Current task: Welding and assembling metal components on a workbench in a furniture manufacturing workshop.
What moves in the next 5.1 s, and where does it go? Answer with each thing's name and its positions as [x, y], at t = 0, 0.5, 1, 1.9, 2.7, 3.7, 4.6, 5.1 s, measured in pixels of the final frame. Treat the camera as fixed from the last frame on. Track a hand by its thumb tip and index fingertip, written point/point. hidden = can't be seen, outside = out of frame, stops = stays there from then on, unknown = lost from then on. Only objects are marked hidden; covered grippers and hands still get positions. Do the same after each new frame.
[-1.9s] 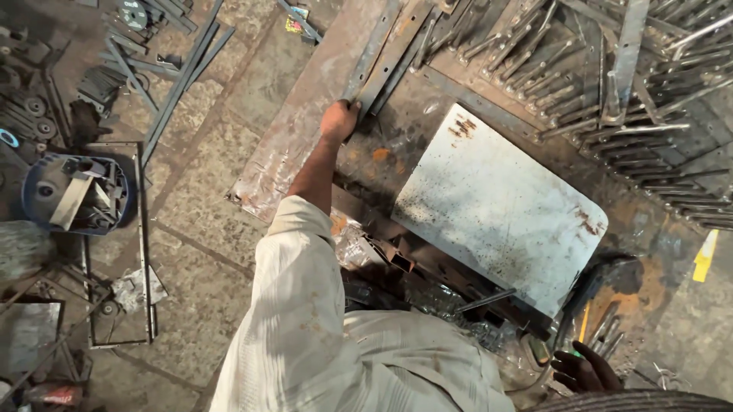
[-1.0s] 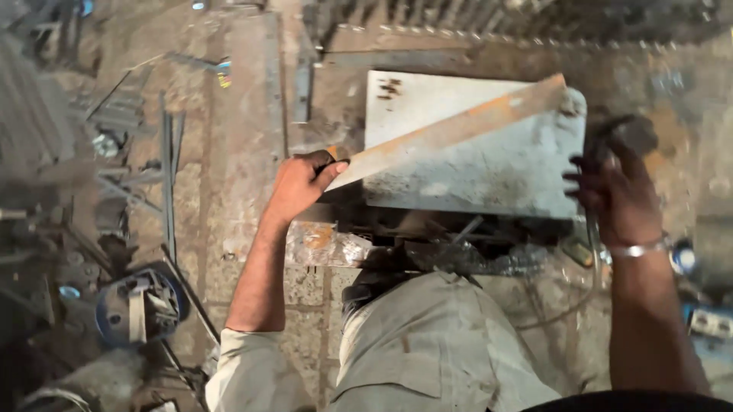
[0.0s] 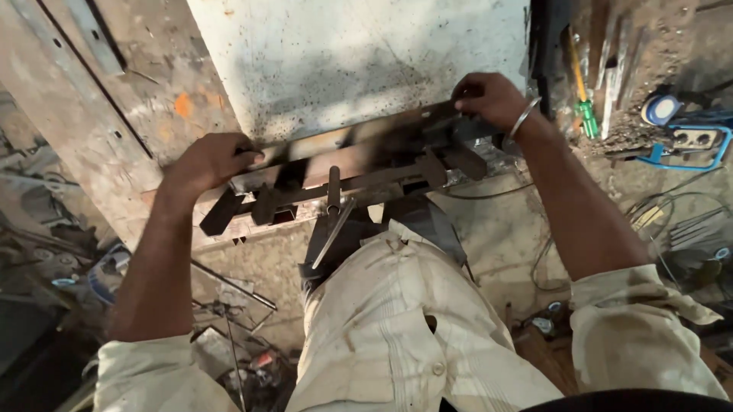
long flat steel strip with holes: [355, 135] [352, 139] [345, 141] [348, 135] [338, 137] [324, 131] [331, 125] [340, 116]
left hand: [259, 156]/[251, 151] [259, 152]/[250, 149] [258, 158]/[250, 152] [248, 137]/[256, 140] [278, 138]/[278, 137] [290, 133]/[294, 134] [301, 122]/[304, 117] [295, 121]/[285, 114]
right hand: [457, 102]/[454, 95] [441, 117]/[439, 111] [439, 117]/[440, 113] [447, 116]/[451, 111] [451, 175]/[457, 156] [457, 172]/[439, 164] [339, 204]/[360, 164] [421, 139]/[464, 122]

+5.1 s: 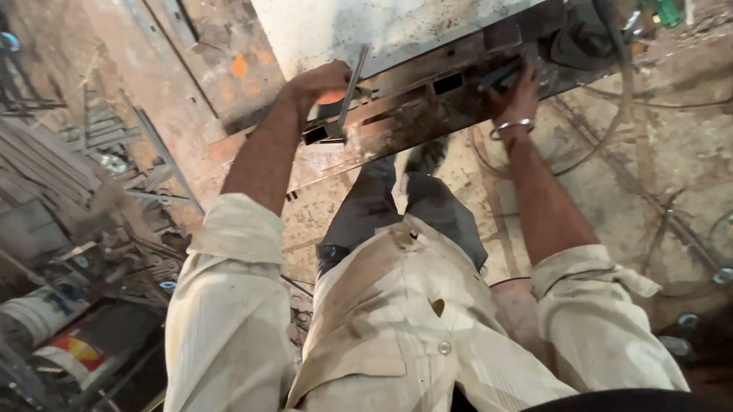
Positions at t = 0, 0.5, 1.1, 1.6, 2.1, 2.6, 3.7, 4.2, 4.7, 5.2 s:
long flat steel strip with holes: [397, 80] [426, 80] [447, 79] [454, 70] [458, 76] hidden [465, 37] [442, 47] hidden hidden
T-handle clamp screw: [352, 92] [352, 92] [352, 92] [352, 92] [352, 92] hidden hidden [450, 49] [436, 69] [420, 92]
left hand: [357, 94]/[348, 94] [391, 90]/[398, 88] [413, 96]/[414, 97] [427, 107]/[421, 103] [428, 104]/[425, 99] [458, 69]/[449, 63] [422, 56]/[422, 55] [420, 71]/[413, 70] [408, 78]/[404, 78] [391, 58]/[397, 52]
right hand: [485, 87]/[529, 53] [409, 145]/[448, 111] [416, 127]/[451, 102] [418, 118]/[452, 83] [435, 131]/[462, 109] [522, 89]/[586, 34] [471, 85]/[482, 32] [467, 38]/[480, 1] [457, 54]/[421, 46] [421, 70]/[412, 56]

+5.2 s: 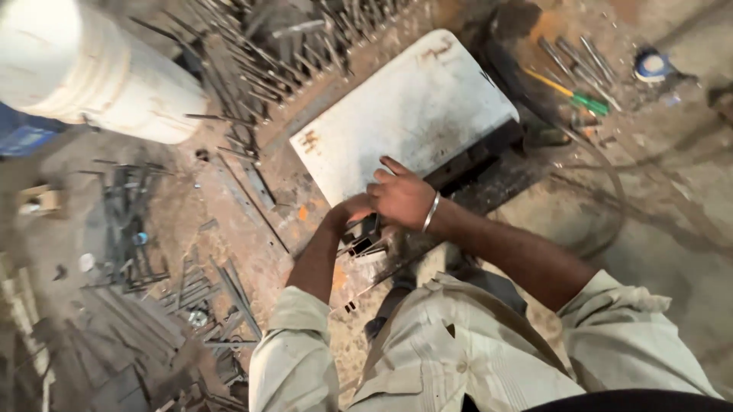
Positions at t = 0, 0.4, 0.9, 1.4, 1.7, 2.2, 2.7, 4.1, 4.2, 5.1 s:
long flat steel strip with holes: hidden hidden [372, 212] [378, 196] [382, 185] stops
T-handle clamp screw: [375, 218] [356, 226] [363, 223] [355, 169] stops
short steel pin: hidden hidden hidden hidden hidden hidden [409, 286] [438, 164] stops
left hand: [384, 206]/[390, 203] [344, 200]/[342, 191] [353, 213]/[348, 215] [365, 223]/[361, 221] [381, 213]/[381, 212] [360, 223]/[357, 218] [420, 280]/[408, 276] [451, 157]/[443, 151] [446, 152]/[438, 146] [444, 158]/[435, 157]
right hand: [382, 209]/[377, 201] [375, 223]/[378, 195] [388, 222]/[390, 188] [531, 261]/[543, 246] [574, 320]/[585, 314] [626, 236]/[627, 228] [564, 119]/[572, 109] [550, 183]/[544, 173] [551, 185]/[545, 176] [542, 192]/[538, 181]

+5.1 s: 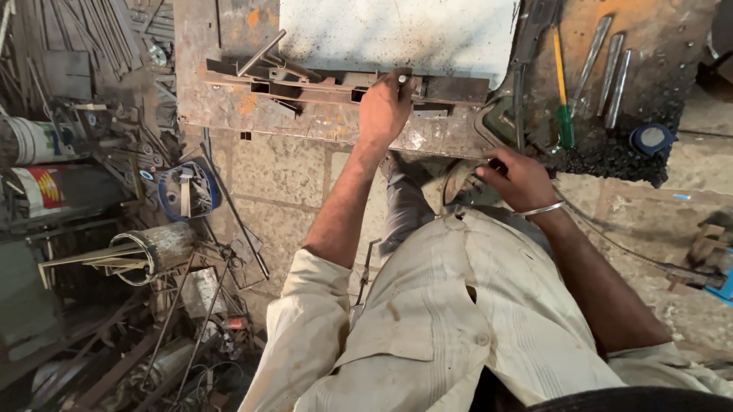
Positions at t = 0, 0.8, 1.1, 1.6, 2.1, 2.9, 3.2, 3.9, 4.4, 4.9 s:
small steel bracket with hole: [429, 112] [429, 112] [429, 112] [429, 112] [429, 112] [443, 148] [464, 151] [404, 109] [413, 96] [420, 99]
short steel pin: [402, 80] [401, 81] [398, 85] [397, 95] [396, 93] hidden hidden hidden hidden hidden
left hand: [415, 79]/[408, 71] [416, 80]/[399, 78] [413, 83]/[400, 79] [409, 98]/[400, 88] [408, 95]/[396, 92] [423, 105]/[419, 88] [433, 100]/[434, 86] [438, 103]/[439, 89] [451, 100]/[435, 81] [431, 117]/[430, 80]
right hand: [480, 173]/[486, 158] [479, 176]/[487, 165] [480, 176]/[489, 164] [497, 112]/[509, 102] [459, 127]/[466, 111] [450, 163]/[460, 152] [497, 149]/[493, 137] [455, 106]/[435, 106] [441, 108]/[424, 83] [437, 127]/[449, 91]

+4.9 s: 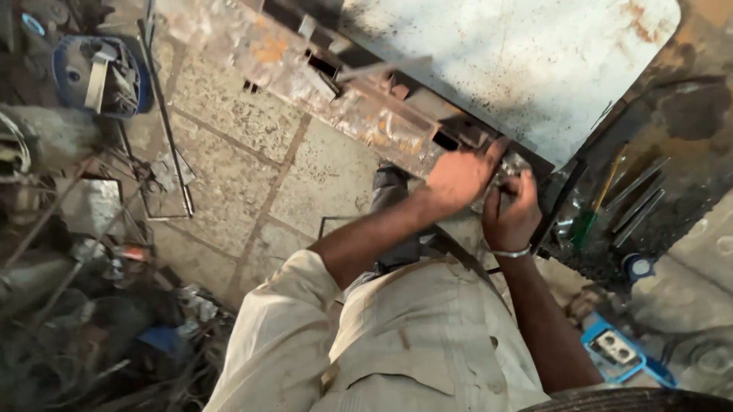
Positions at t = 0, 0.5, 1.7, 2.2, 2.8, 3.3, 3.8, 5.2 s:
small steel bracket with hole: [510, 172] [514, 162] [445, 144] [473, 127] [501, 110] [506, 115] [502, 113] [485, 132]
MIG welding torch with black hose: [586, 154] [586, 154] [530, 254] [475, 212] [473, 208] [473, 205] [469, 200] outside
left hand: [485, 169]/[501, 134] [480, 179]/[498, 152] [430, 142]/[440, 116] unknown
right hand: [493, 187]/[529, 167] [492, 199]/[529, 185] [508, 251]/[533, 239] [460, 211]/[470, 213] [457, 204]/[472, 207] [457, 202]/[470, 210] [454, 197]/[470, 203] outside

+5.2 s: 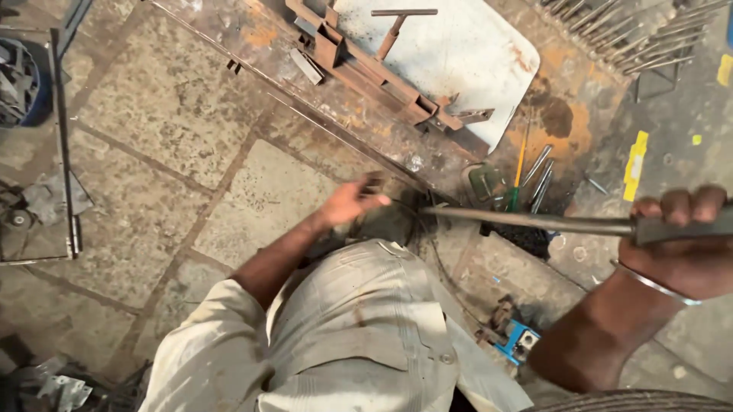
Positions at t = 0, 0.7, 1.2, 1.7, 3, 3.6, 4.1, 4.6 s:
MIG welding torch with black hose: [681, 227] [590, 121] [545, 69] [515, 54] [490, 54] [494, 50] [499, 44] [496, 49]
left hand: [384, 200]/[380, 171] [377, 174]/[374, 168] [404, 159]/[394, 158] [405, 164]/[402, 160] [403, 166]/[394, 162] [400, 161]/[394, 159] stops

